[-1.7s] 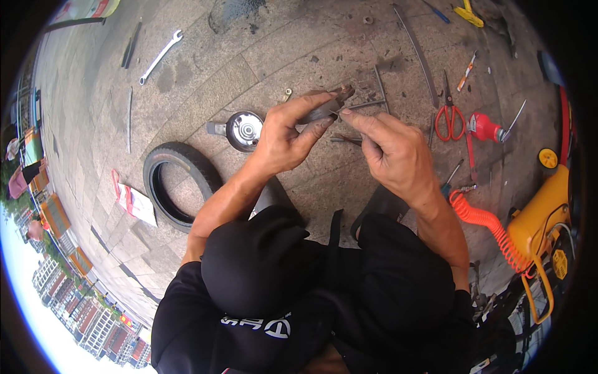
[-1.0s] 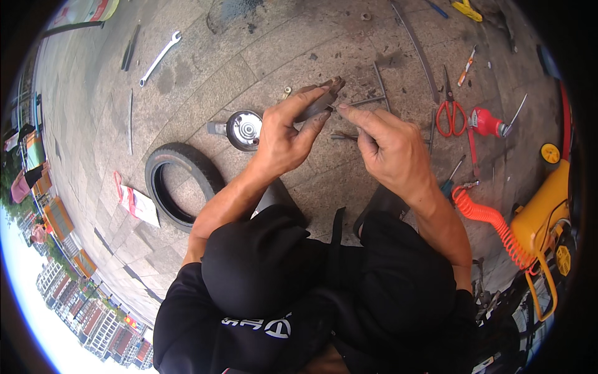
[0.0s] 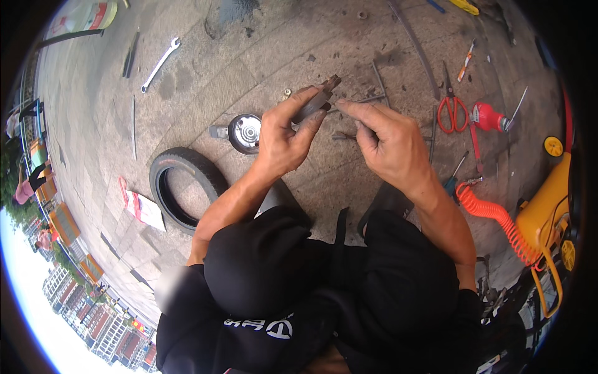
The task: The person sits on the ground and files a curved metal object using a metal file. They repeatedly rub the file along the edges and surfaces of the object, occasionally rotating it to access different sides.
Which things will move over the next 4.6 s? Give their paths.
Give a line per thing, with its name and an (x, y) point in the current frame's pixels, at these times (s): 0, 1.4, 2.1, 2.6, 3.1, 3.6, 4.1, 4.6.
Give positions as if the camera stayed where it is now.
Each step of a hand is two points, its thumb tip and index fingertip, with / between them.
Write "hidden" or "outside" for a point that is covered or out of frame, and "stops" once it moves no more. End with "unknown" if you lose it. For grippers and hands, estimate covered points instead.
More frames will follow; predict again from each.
curved rusty brake shoe assembly: (315, 102) (301, 95) (330, 130) (347, 120) (346, 135) (347, 133) (346, 126) (324, 121)
thin metal file: (334, 103) (369, 100) (344, 110) (371, 106) (389, 115) (391, 116) (392, 103) (383, 102)
left hand: (321, 116)/(317, 90) (259, 86)/(290, 72) (310, 102)/(336, 114) (335, 137)/(339, 111) (331, 125)/(340, 118) (331, 127)/(343, 116) (320, 118)/(334, 108) (294, 114)/(324, 100)
right hand: (364, 125)/(341, 103) (368, 112)/(365, 100) (348, 125)/(342, 102) (362, 125)/(362, 107) (359, 123)/(358, 113) (363, 117)/(361, 111) (377, 96)/(371, 99) (373, 102)/(364, 99)

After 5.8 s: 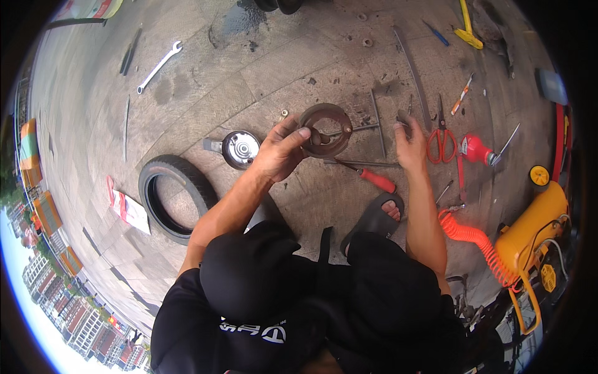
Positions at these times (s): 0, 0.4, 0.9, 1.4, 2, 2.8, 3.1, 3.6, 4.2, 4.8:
curved rusty brake shoe assembly: (324, 130) (316, 118) (315, 116) (304, 128) (315, 128) (311, 132) stops
thin metal file: (409, 112) (408, 113) (411, 119) (404, 113) (333, 126) (332, 129) (326, 136) (330, 133) (317, 146) (311, 147)
left hand: (304, 130)/(312, 116) (313, 134)/(310, 116) (310, 131)/(309, 114) (301, 118)/(305, 115) (316, 140)/(316, 121) (311, 146)/(310, 125) stops
right hand: (395, 124)/(399, 112) (394, 125)/(398, 113) (406, 124)/(417, 116) (401, 124)/(404, 110) (352, 142)/(342, 123) (347, 152)/(338, 132) (345, 157)/(336, 137) (343, 164)/(334, 141) (340, 169)/(330, 148) (334, 167)/(326, 144)

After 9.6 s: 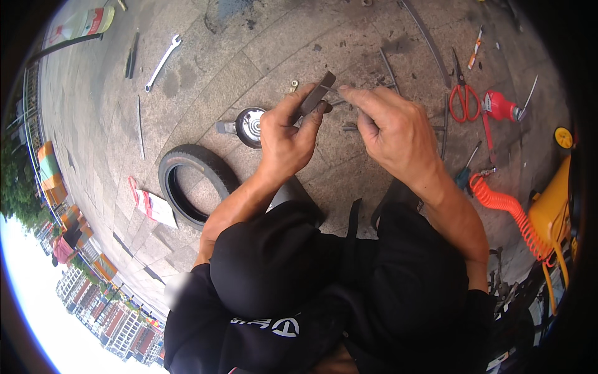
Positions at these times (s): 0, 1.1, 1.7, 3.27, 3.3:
thin metal file: (333, 90) (332, 92) (330, 90) (354, 91) (363, 84)
left hand: (318, 109)/(314, 86) (319, 110)/(314, 86) (313, 109)/(309, 85) (319, 101)/(313, 89) (309, 95)/(311, 86)
right hand: (351, 125)/(335, 100) (352, 120)/(341, 92) (352, 116)/(342, 92) (366, 101)/(360, 83) (374, 98)/(369, 80)

